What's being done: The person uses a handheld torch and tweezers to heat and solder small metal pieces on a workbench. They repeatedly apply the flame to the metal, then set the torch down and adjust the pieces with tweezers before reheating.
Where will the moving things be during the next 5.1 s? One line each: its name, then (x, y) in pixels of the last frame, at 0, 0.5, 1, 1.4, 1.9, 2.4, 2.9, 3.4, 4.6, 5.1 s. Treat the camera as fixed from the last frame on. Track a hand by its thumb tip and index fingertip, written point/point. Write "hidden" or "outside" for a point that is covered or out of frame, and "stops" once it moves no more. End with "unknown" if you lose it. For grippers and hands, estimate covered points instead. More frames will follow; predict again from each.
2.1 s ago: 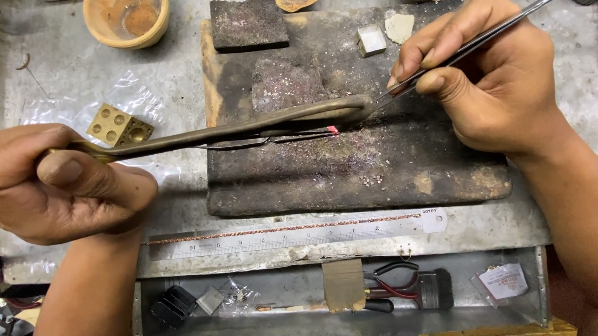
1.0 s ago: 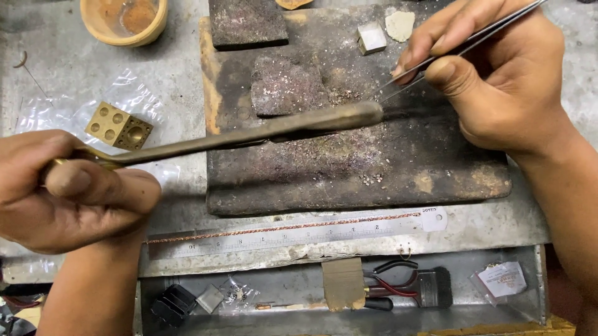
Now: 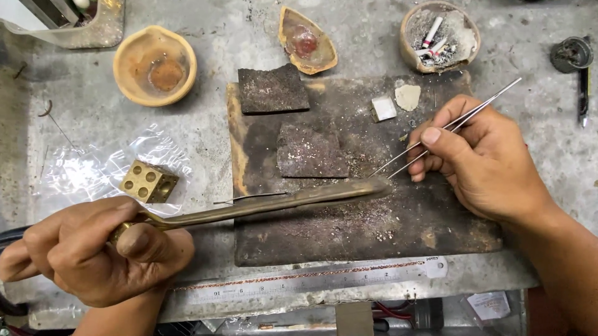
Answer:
left hand: (125, 225)/(131, 200) (116, 242)/(116, 205) (126, 239)/(123, 205) (125, 228)/(119, 207) (124, 230)/(123, 203) (125, 225)/(120, 201) (125, 227)/(119, 202) (126, 224)/(120, 200) (130, 232)/(122, 202) (121, 226)/(117, 202)

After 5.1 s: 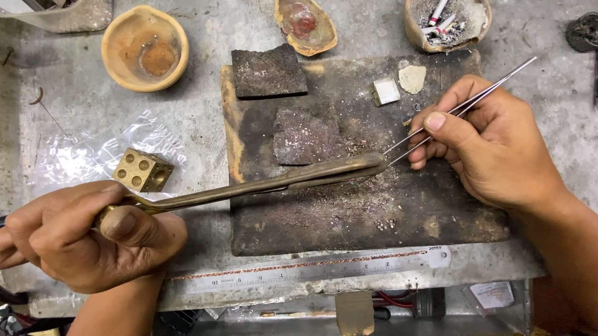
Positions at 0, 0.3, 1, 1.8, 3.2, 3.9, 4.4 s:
brass gas torch: (211, 195) (211, 194) (197, 190) (218, 192) outside outside hidden
long silver tweezers: (459, 108) (459, 108) (457, 111) (475, 98) (478, 105) (461, 118) (468, 117)
black cross-locking tweezers: (276, 189) (276, 189) (276, 189) hidden (281, 203) stops
left hand: (108, 216)/(107, 191) (106, 213)/(105, 190) (85, 216)/(102, 189) (136, 205)/(128, 177) (260, 208)/(247, 182) (257, 197)/(251, 193) (256, 196)/(250, 192)
right hand: (430, 117)/(439, 117) (430, 117)/(439, 118) (435, 114)/(445, 111) (456, 97)/(463, 98) (454, 113)/(454, 105) (442, 128)/(447, 114) (443, 131)/(453, 115)

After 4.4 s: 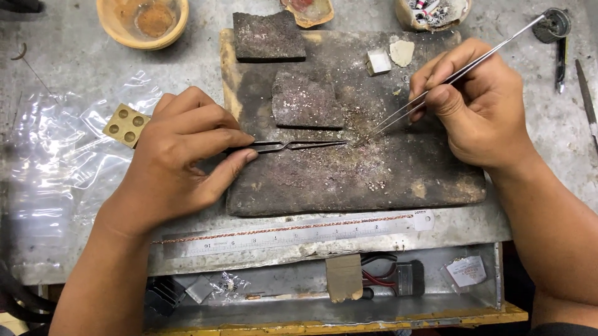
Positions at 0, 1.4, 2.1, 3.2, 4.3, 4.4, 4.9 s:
long silver tweezers: (453, 78) (467, 99) (467, 99) (463, 96) (479, 78) (476, 79) (520, 69)
black cross-locking tweezers: (285, 146) (284, 146) (284, 145) (284, 144) (287, 158) (281, 153) (281, 153)
left hand: (257, 149)/(251, 146) (259, 149)/(253, 146) (259, 147)/(252, 147) (259, 147)/(253, 146) (246, 156)/(239, 142) (202, 125)/(196, 124) outside
right hand: (431, 91)/(439, 80) (438, 110)/(450, 94) (433, 109)/(445, 95) (431, 106)/(443, 93) (461, 77)/(460, 76) (459, 77)/(455, 80) (527, 59)/(510, 59)

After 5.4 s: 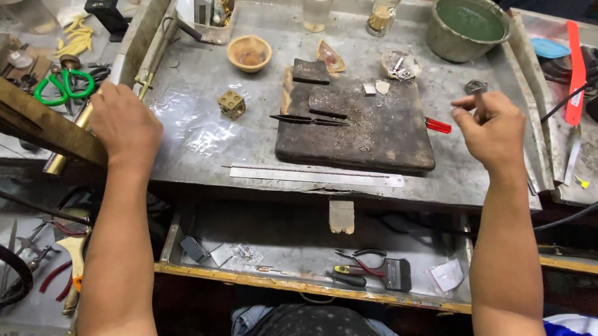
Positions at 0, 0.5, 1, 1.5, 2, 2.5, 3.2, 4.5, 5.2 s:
brass gas torch: (148, 75) (141, 83) (152, 87) (152, 87) (152, 87) (152, 87) (152, 87) hidden (255, 40)
long silver tweezers: (482, 105) (483, 102) (412, 95) (401, 103) (401, 103) (402, 101) (401, 100) (444, 130) (440, 153)
red lighter: (437, 125) (437, 125) hidden hidden hidden hidden hidden (441, 133) (420, 145)
left hand: (140, 112)/(126, 99) (141, 116)/(130, 112) (276, 104)/(263, 96) (297, 123)/(295, 111) (298, 115)/(296, 112) (299, 114)/(297, 112) (297, 114)/(296, 111) (93, 110)/(110, 112) (208, 40)/(208, 56)
right hand: (458, 112)/(471, 120) (510, 71)/(483, 77) (402, 99)/(411, 92) (389, 110)/(399, 102) (388, 109)/(399, 101) (387, 107)/(399, 100) (387, 107)/(397, 99) (442, 135)/(441, 133) (417, 150)/(411, 121)

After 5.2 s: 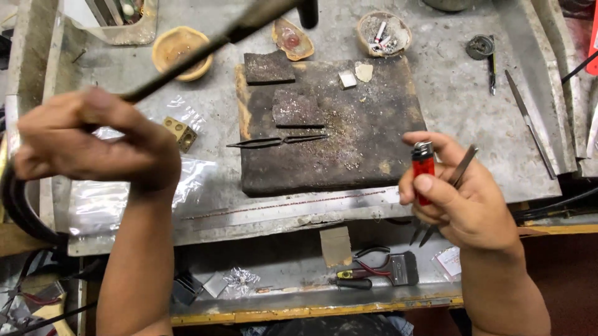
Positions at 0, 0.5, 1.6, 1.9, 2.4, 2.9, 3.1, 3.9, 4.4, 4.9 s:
brass gas torch: (163, 78) (213, 110) (225, 111) (219, 115) (209, 106) (210, 115) (212, 116) (222, 119) stops
long silver tweezers: (451, 187) (401, 182) (383, 170) (376, 170) (479, 91) (405, 47) (383, 69) stops
red lighter: (423, 173) (388, 141) (355, 138) (348, 127) (454, 120) stops
left hand: (84, 103)/(98, 120) (135, 107)/(145, 125) (142, 111)/(148, 131) (141, 115)/(146, 134) (128, 109)/(133, 127) (131, 113)/(138, 132) (139, 111)/(145, 131) (153, 113)/(153, 125) (148, 113)/(153, 127) (147, 112)/(154, 126)
right hand: (421, 183)/(408, 140) (400, 139)/(365, 144) (363, 138)/(357, 123) (356, 129)/(344, 115) (455, 106)/(464, 101) (394, 47)/(409, 39) (371, 82)/(382, 63) (370, 88)/(384, 73) stops

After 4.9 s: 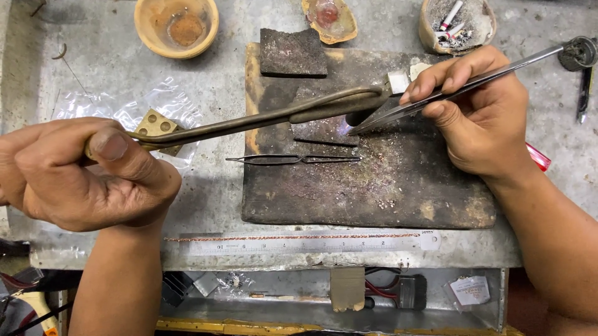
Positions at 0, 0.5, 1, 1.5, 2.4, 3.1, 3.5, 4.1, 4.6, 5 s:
long silver tweezers: (458, 89) (457, 89) (454, 87) (448, 80) stops
left hand: (94, 133)/(116, 140) (98, 139)/(127, 157) (89, 134)/(118, 150) (98, 140)/(110, 131) (105, 138)/(112, 123) (99, 135)/(108, 123) (96, 131)/(114, 126) (102, 135)/(127, 136) (101, 134)/(120, 127) (99, 137)/(109, 122)
right hand: (428, 106)/(455, 86) (426, 106)/(455, 86) (426, 100)/(455, 82) (417, 91)/(444, 72) (417, 89)/(450, 69) (414, 91)/(445, 71) stops

